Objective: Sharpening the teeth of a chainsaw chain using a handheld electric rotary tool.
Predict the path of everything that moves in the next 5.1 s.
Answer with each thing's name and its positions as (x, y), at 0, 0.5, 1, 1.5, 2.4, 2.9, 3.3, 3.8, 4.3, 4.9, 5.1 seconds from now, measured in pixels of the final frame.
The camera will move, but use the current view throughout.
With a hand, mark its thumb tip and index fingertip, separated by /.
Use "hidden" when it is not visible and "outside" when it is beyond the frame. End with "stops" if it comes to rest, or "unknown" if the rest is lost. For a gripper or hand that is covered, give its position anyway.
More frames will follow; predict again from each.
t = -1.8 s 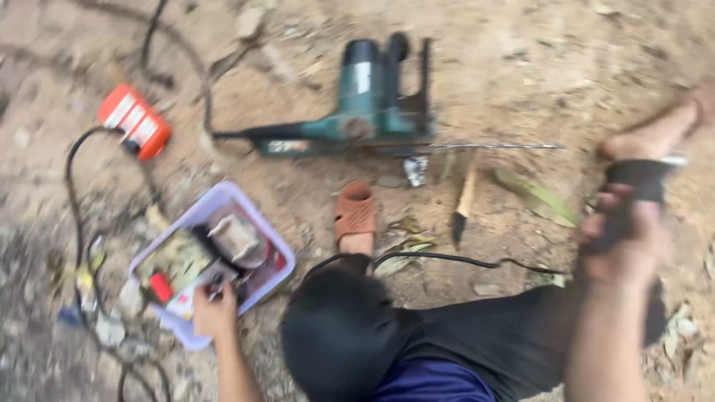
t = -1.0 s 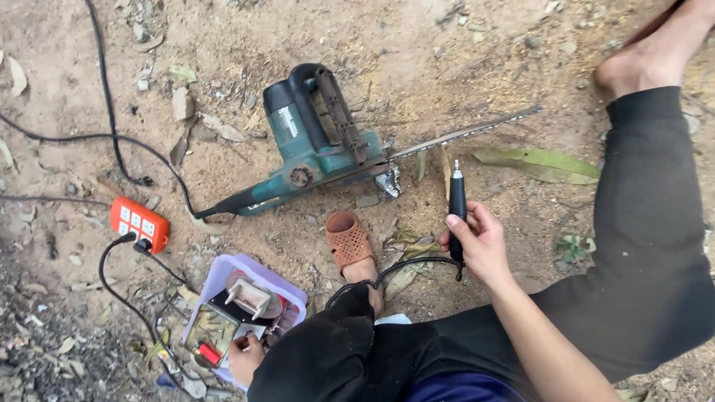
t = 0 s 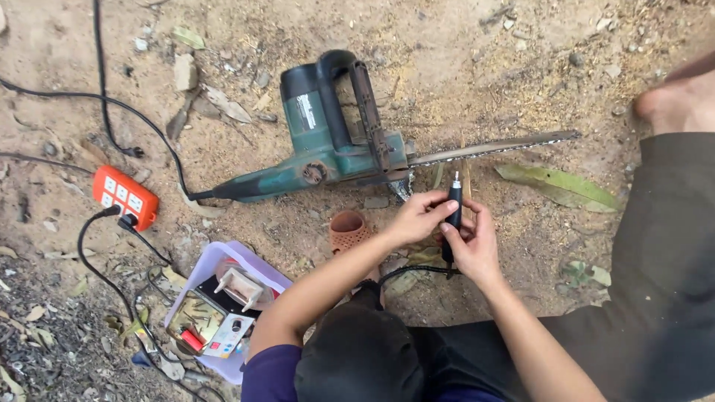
left hand: (455, 206)/(459, 201) (446, 207)/(448, 197) (444, 199)/(450, 196) stops
right hand: (447, 226)/(464, 202) (443, 229)/(457, 196) (444, 225)/(458, 192) stops

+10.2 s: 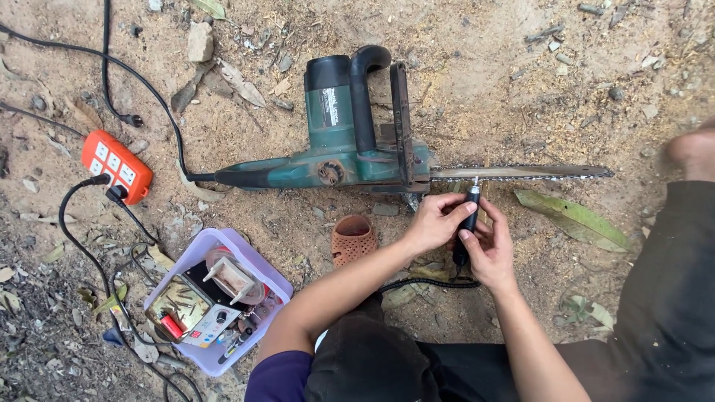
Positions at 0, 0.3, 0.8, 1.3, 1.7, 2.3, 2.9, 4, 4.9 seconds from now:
black handheld rotary tool: (467, 222) (467, 223) (465, 223) (466, 223) (467, 223) (466, 223) (465, 222) (463, 222) (440, 218)
left hand: (469, 205)/(473, 199) (470, 204)/(472, 199) (469, 203)/(473, 199) (472, 204)/(476, 198) (473, 204)/(474, 198) (471, 202)/(473, 197) (471, 201)/(474, 196) (469, 201)/(472, 196) (437, 204)/(435, 208)
right hand: (467, 232)/(486, 199) (466, 233)/(486, 199) (465, 232)/(485, 197) (465, 232)/(486, 197) (464, 232)/(485, 198) (466, 232)/(486, 197) (464, 231)/(485, 195) (463, 231)/(482, 195) (444, 249)/(462, 215)

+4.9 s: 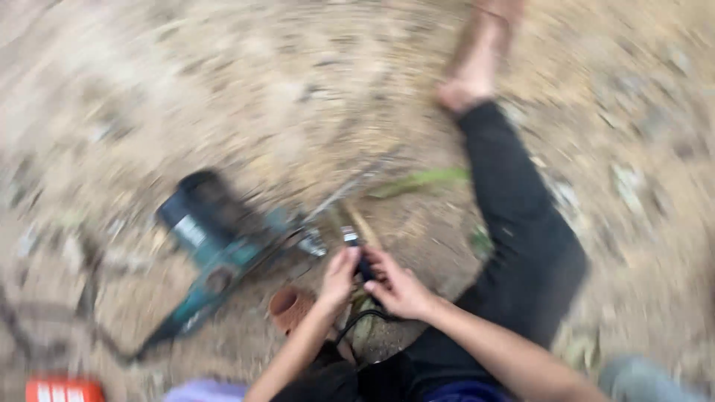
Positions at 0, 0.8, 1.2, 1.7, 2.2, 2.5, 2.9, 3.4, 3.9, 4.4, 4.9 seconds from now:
black handheld rotary tool: (361, 260) (336, 271) (343, 268) (333, 273) (323, 277) (318, 277) (304, 251) (359, 282) (381, 271) stops
white cigarette: hidden hidden (649, 360) (583, 196) (574, 193) (591, 203) (627, 225) (627, 225) hidden hidden hidden
left hand: (356, 249)/(361, 252) (332, 245)/(347, 252) (339, 246)/(352, 253) (330, 251)/(343, 258) (321, 253)/(334, 260) (314, 253)/(327, 259) (324, 249)/(335, 255) (356, 272)/(366, 278) (377, 264)/(383, 255) (376, 260)/(382, 249) (374, 259)/(378, 247)
right hand: (369, 286)/(369, 250) (496, 4)/outside outside/(581, 389) (567, 214)/(571, 206) (561, 209)/(569, 204) (577, 198)/(569, 188) (467, 214)/(470, 188) (394, 246)/(391, 239) (384, 285)/(391, 259) (388, 282)/(387, 249) (385, 280)/(382, 246)

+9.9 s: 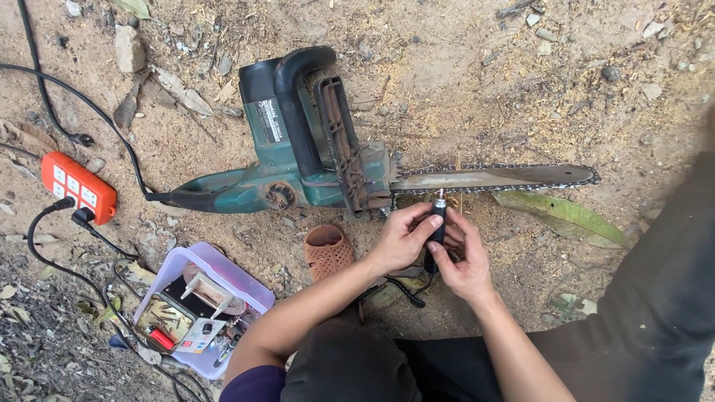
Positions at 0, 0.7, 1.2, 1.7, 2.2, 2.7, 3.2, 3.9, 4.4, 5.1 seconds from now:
black handheld rotary tool: (436, 232) (433, 233) (433, 233) (436, 238) (481, 240) (479, 232) stops
left hand: (436, 219)/(445, 212) (434, 218)/(444, 210) (434, 218)/(444, 210) (436, 224)/(446, 219) (483, 229)/(491, 223) (486, 218)/(490, 209) stops
right hand: (436, 245)/(455, 207) (435, 244)/(454, 206) (434, 243)/(453, 205) (435, 247)/(453, 210) (475, 254)/(499, 218) (476, 244)/(498, 206) stops

